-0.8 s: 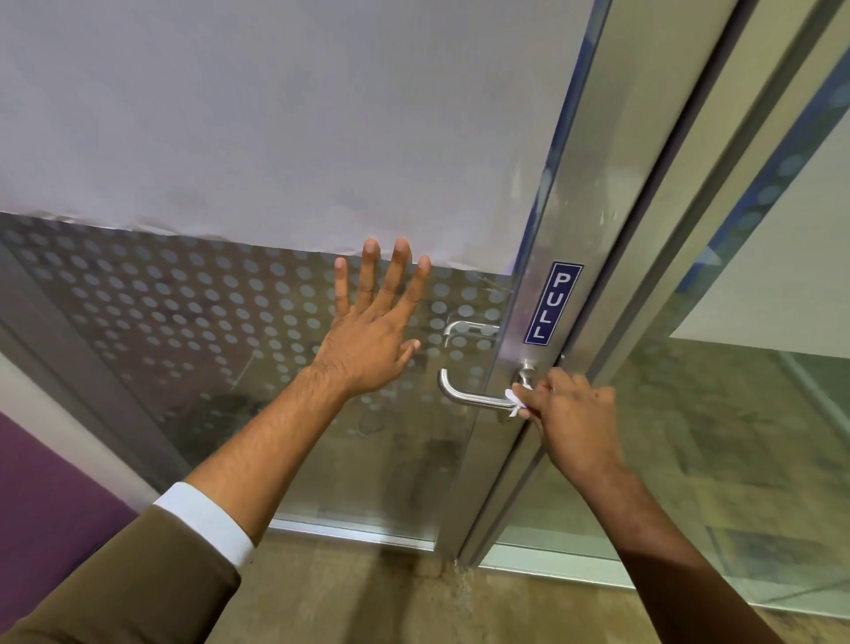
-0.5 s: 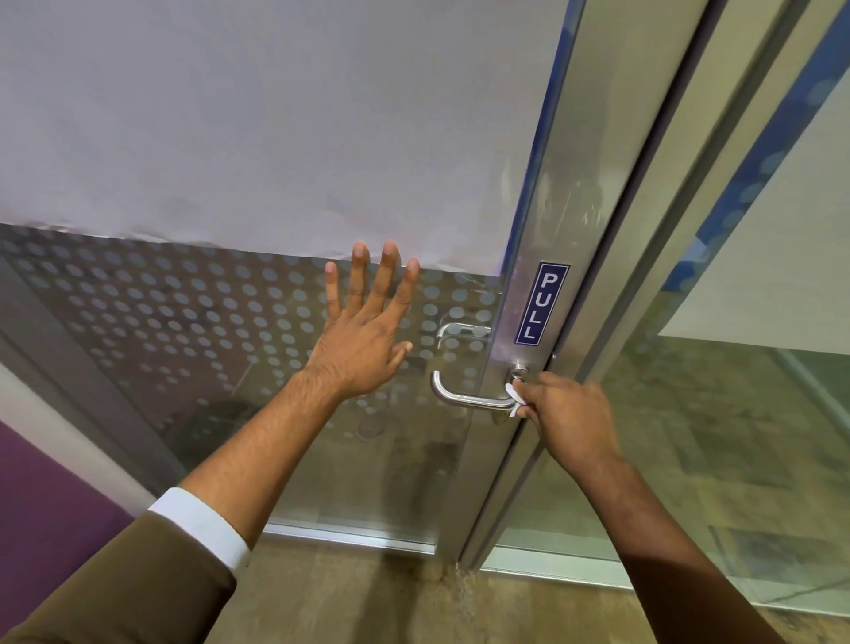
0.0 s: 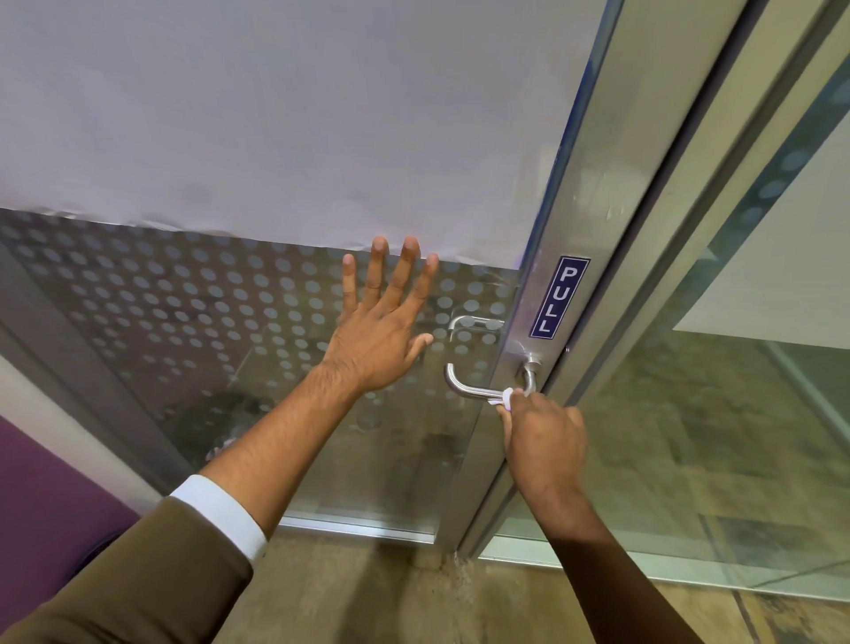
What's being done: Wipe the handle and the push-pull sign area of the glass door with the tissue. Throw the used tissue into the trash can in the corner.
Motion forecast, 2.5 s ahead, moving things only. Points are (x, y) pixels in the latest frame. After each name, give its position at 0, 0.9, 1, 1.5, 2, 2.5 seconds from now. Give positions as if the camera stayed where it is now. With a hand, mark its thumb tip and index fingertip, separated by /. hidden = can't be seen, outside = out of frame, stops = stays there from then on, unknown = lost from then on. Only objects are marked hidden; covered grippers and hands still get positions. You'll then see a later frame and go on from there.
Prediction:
crumpled white tissue: (503, 398) (297, 466) (259, 482) (134, 519) (80, 544) (118, 570)
left hand: (429, 336)/(421, 255) (239, 478)/(210, 427) (208, 503)/(172, 454) (54, 618)/outside (8, 637)/outside outside
right hand: (504, 419)/(513, 411) (293, 462)/(287, 470) (259, 473)/(257, 486) (133, 521)/(130, 535) (74, 539)/(89, 549) (123, 566)/(118, 571)

